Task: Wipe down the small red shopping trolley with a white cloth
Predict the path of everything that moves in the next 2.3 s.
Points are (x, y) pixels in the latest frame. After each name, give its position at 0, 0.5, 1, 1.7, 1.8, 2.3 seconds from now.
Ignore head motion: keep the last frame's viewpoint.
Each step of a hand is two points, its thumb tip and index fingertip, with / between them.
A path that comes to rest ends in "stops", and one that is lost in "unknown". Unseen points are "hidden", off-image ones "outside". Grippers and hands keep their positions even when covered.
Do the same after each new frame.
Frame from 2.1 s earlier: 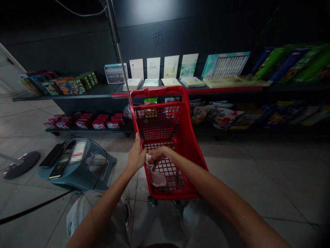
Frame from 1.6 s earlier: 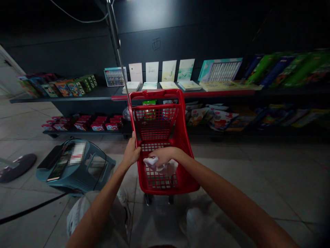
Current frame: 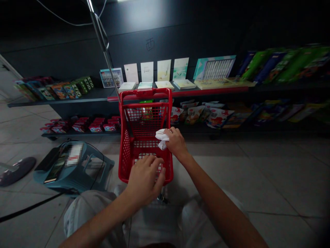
small red shopping trolley: (146, 136) (144, 138) (143, 142) (153, 137) (155, 136) (169, 130)
white cloth: (162, 138) (157, 152) (154, 152) (172, 133) (172, 133) (179, 129)
left hand: (161, 173)/(163, 167) (166, 183)/(159, 184) (155, 194)/(146, 191) (129, 176)/(124, 176) (129, 170)/(126, 171) (141, 156)/(135, 156)
right hand: (167, 138)/(163, 134) (163, 153)/(159, 151) (159, 151)/(154, 149) (175, 134)/(173, 130) (177, 134)/(174, 130) (182, 133)/(182, 129)

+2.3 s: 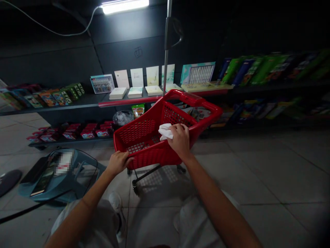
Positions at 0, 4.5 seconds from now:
left hand: (132, 159)/(127, 160) (139, 157)/(140, 153)
right hand: (169, 135)/(169, 130) (162, 136)/(161, 130)

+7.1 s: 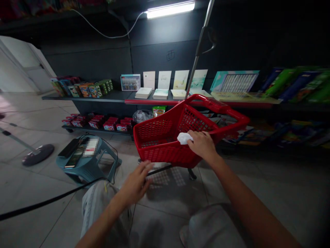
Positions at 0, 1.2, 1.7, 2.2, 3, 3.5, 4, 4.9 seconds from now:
white cloth: (184, 138) (182, 138) (183, 138) (179, 138) (183, 137) (184, 134) (162, 140) (214, 126)
left hand: (148, 182)/(153, 170) (80, 166)/(74, 163) (80, 167)/(74, 163) (105, 241)/(107, 243) (149, 145)/(149, 146) (150, 144)/(147, 143) (154, 145)/(151, 144) (149, 142)/(149, 139)
right hand: (191, 139)/(190, 135) (186, 138)/(186, 134) (186, 138)/(187, 134) (183, 138)/(180, 133) (186, 137)/(184, 134) (187, 136)/(186, 132) (164, 142)/(162, 136) (214, 133)/(215, 125)

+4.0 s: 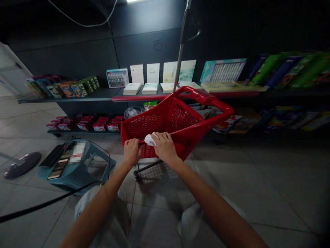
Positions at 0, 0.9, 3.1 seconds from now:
white cloth: (151, 140) (203, 121) (155, 145)
left hand: (143, 145)/(140, 144) (138, 142)/(137, 139) (129, 139)/(124, 135)
right hand: (153, 142)/(151, 135) (202, 128)/(203, 119) (151, 144)/(155, 143)

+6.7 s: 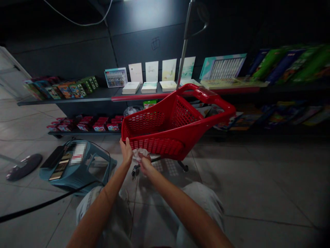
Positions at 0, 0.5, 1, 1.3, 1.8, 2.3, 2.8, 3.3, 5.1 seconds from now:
small red shopping trolley: (168, 125) (167, 124) (168, 125) (168, 124) (167, 124) (166, 126) (166, 129) (170, 133) (156, 132)
white cloth: (162, 151) (176, 151) (205, 135) (215, 119) (171, 125) (192, 121) (211, 122) (207, 132) (198, 116)
left hand: (126, 138)/(124, 136) (130, 138)/(120, 134) (150, 142)/(149, 132) (150, 142)/(149, 134) (149, 142)/(149, 135) (146, 142)/(146, 138) (140, 139)/(141, 140) (153, 152)/(154, 137) (143, 154)/(125, 133)

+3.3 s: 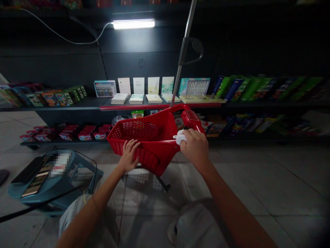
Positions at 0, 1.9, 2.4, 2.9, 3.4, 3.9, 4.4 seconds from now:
small red shopping trolley: (153, 139) (141, 139) (139, 140) (136, 140) (133, 140) stops
white cloth: (180, 137) (173, 125) (156, 121) (129, 140) (128, 140) (143, 130) (142, 129)
left hand: (139, 157)/(140, 143) (130, 159)/(113, 140) (127, 157)/(110, 140) unknown
right hand: (185, 139)/(182, 136) (176, 128)/(173, 124) (154, 123)/(153, 116) (131, 144)/(126, 140) (129, 141)/(127, 139) (146, 132)/(145, 130) (144, 130)/(144, 127)

